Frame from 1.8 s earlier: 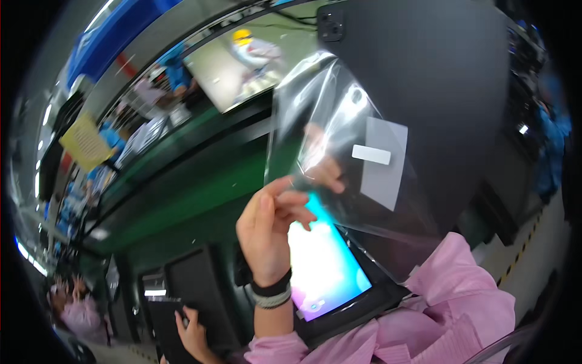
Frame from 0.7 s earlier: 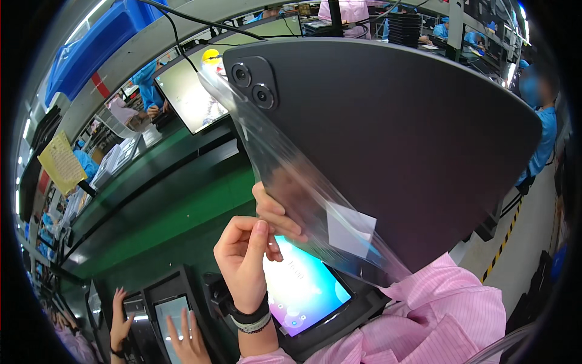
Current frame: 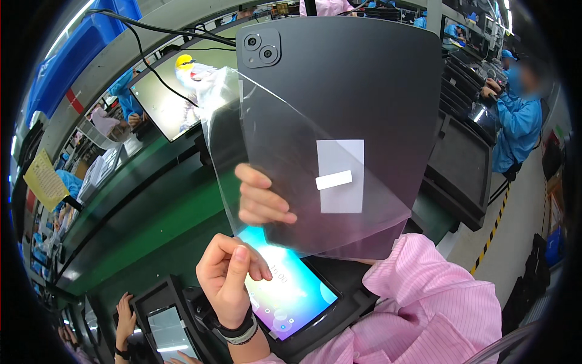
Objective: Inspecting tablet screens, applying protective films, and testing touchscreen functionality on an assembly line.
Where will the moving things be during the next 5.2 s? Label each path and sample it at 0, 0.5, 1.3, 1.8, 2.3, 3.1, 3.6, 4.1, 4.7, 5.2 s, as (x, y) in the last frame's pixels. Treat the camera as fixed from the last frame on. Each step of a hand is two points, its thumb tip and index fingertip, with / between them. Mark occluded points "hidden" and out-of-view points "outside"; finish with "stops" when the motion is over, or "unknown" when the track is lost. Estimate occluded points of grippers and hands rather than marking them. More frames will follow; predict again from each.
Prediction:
grey tablet with pale setup screen: (338, 136) (253, 203) (184, 186) (223, 197) (235, 194) (257, 212) (237, 202) (235, 203) (184, 205) (184, 211)
clear protective film: (296, 168) (185, 219) hidden hidden hidden (248, 203) hidden hidden hidden hidden
left hand: (240, 246)/(247, 260) (152, 280)/(167, 296) (183, 235)/(163, 217) (214, 260)/(190, 254) (218, 255)/(197, 244) (233, 236)/(218, 222) (219, 250)/(201, 245) (222, 247)/(205, 243) (147, 239)/(142, 219) (148, 229)/(156, 213)
right hand: (268, 131)/(257, 163) (260, 146)/(269, 164) (243, 151)/(248, 164) (325, 113)/(281, 105) (301, 161)/(280, 125) (331, 121)/(315, 123) (350, 141)/(294, 137) (334, 148)/(267, 137) (269, 198)/(236, 182) (252, 186)/(250, 176)

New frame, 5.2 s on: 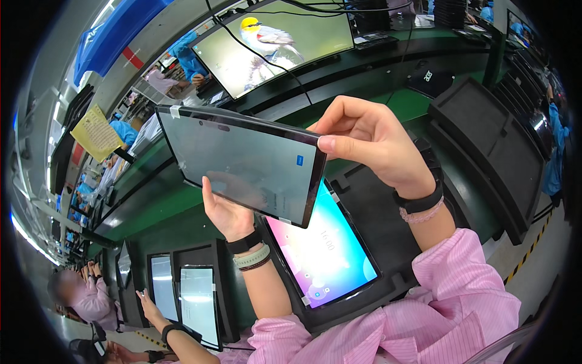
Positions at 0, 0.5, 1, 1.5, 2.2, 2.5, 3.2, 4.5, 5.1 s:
grey tablet with pale setup screen: (246, 164) (217, 219) (197, 251) (222, 188) (262, 170) (283, 173) (260, 165) (401, 192) (393, 198)
clear protective film: hidden (245, 214) (227, 182) (257, 169) hidden hidden hidden hidden hidden
left hand: (204, 180)/(214, 165) (225, 174)/(227, 178) (226, 193)/(227, 197) (234, 179)/(241, 178) (219, 173)/(230, 166) (225, 172)/(238, 165) (210, 175)/(223, 163) (241, 174)/(247, 151) (221, 179)/(230, 157)
right hand: (322, 145)/(321, 136) (317, 178)/(318, 182) (297, 143)/(298, 155) (305, 126)/(302, 134) (354, 159)/(356, 159) (347, 171)/(359, 194) (331, 122)/(335, 166) (426, 159)/(414, 168) (407, 145)/(396, 130)

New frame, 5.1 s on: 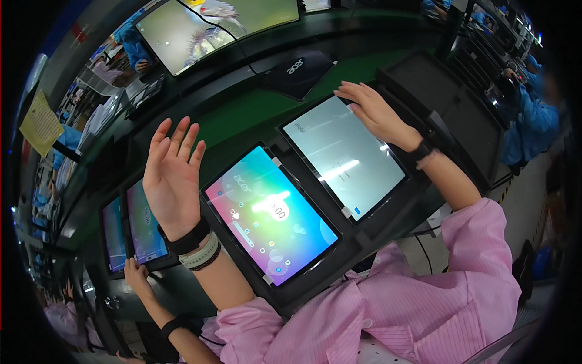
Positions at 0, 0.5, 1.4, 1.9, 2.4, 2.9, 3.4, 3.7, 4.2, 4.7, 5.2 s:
grey tablet with pale setup screen: (344, 157) (343, 161) (343, 161) (343, 161) (343, 161) (343, 161) (352, 164) (352, 166) (352, 166) (354, 169) (365, 176)
tablet with colourful home screen: (271, 215) (271, 215) (271, 215) (271, 215) (271, 215) (271, 215) (274, 212) (273, 213) (273, 214) (284, 225) (282, 225)
black foam tray: (310, 187) (310, 187) (310, 187) (310, 187) (310, 187) (318, 189) (319, 188) (318, 191) (318, 189) (325, 195) (319, 198)
left hand: (160, 143)/(170, 120) (151, 146)/(164, 125) (152, 143)/(166, 123) (153, 144)/(165, 122) (152, 146)/(164, 124) (175, 185)/(173, 169) (228, 261)/(214, 243) (198, 197)/(196, 188) (197, 169)/(214, 175) (202, 176)/(215, 177) (207, 176)/(216, 174)
right hand: (355, 103)/(343, 89) (396, 171)/(366, 118) (337, 162)/(318, 120) (316, 123)/(293, 124) (380, 100)/(378, 72) (384, 135)/(383, 117) (389, 133)/(387, 117) (351, 95)/(345, 94) (347, 89)/(345, 103) (342, 97)/(338, 110) (308, 163)/(301, 124)

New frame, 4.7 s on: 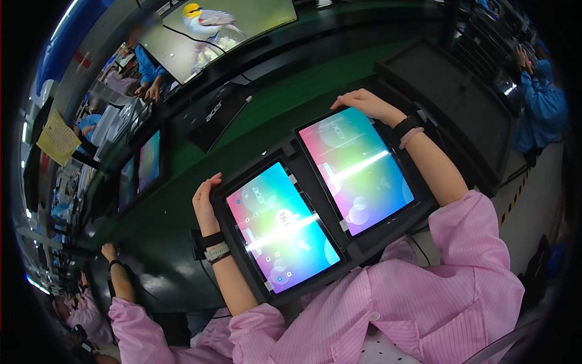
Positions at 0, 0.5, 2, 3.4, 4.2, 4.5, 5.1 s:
grey tablet with pale setup screen: (356, 170) (366, 178) (358, 171) (286, 49) stops
tablet with colourful home screen: (283, 227) (283, 227) (271, 222) (210, 89) stops
black foam tray: (319, 198) (319, 200) (305, 191) (250, 71) stops
black foam tray: (447, 100) (447, 100) (447, 100) (447, 100) (433, 95) (335, 189) (317, 175)
left hand: (207, 181)/(219, 181) (212, 180)/(220, 178) (297, 301)/(240, 266) (235, 166)/(211, 152) (233, 183)/(246, 173) (196, 216)/(206, 197) (236, 214)/(213, 199)
right hand: (340, 97)/(338, 110) (308, 165)/(300, 127) (431, 224)/(426, 175) (346, 143)/(349, 119) (457, 162)/(481, 151) (371, 280)/(387, 267) (363, 231)/(361, 211)

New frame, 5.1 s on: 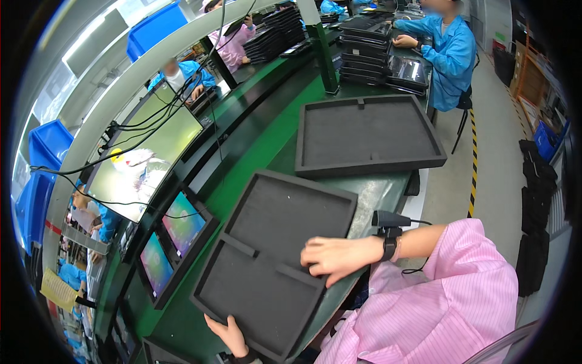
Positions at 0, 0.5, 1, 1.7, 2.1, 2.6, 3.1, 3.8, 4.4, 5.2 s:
black foam tray: (271, 262) (270, 246) (279, 272) (272, 269) stops
left hand: (229, 317)/(205, 311) (230, 306)/(204, 294) (203, 311)/(194, 303) (211, 303)/(185, 284) (213, 307)/(187, 285) stops
right hand: (332, 286)/(321, 272) (319, 254)/(304, 240) outside/(257, 359) (264, 194)/(260, 190) (270, 192)/(271, 193) stops

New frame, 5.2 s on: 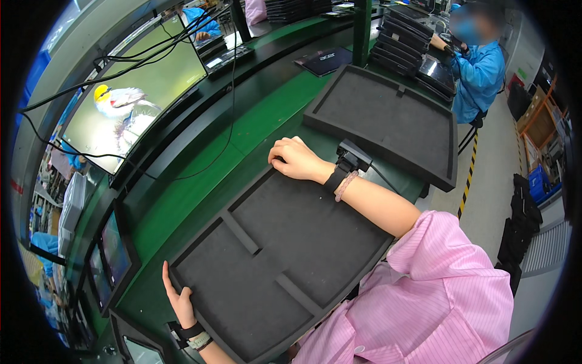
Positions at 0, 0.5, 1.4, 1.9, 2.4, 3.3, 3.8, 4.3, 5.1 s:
black tablet showing Acer logo: (325, 61) (325, 61) (325, 61) (325, 61) (325, 61) (287, 66) (280, 78) (232, 100) (250, 51)
left hand: (188, 292)/(165, 261) (187, 292)/(166, 262) (188, 293)/(166, 263) (187, 295)/(165, 265) (193, 295)/(170, 265) (195, 293)/(170, 267) (198, 289)/(175, 260) (193, 298)/(168, 274) (190, 276)/(165, 258)
right hand: (276, 162)/(275, 164) (275, 162)/(275, 164) (274, 162)/(274, 165) (279, 110)/(279, 112) (286, 92)/(286, 94) (279, 105)/(278, 106) (279, 100)/(274, 99) (244, 112)/(244, 116) (300, 57)/(300, 51)

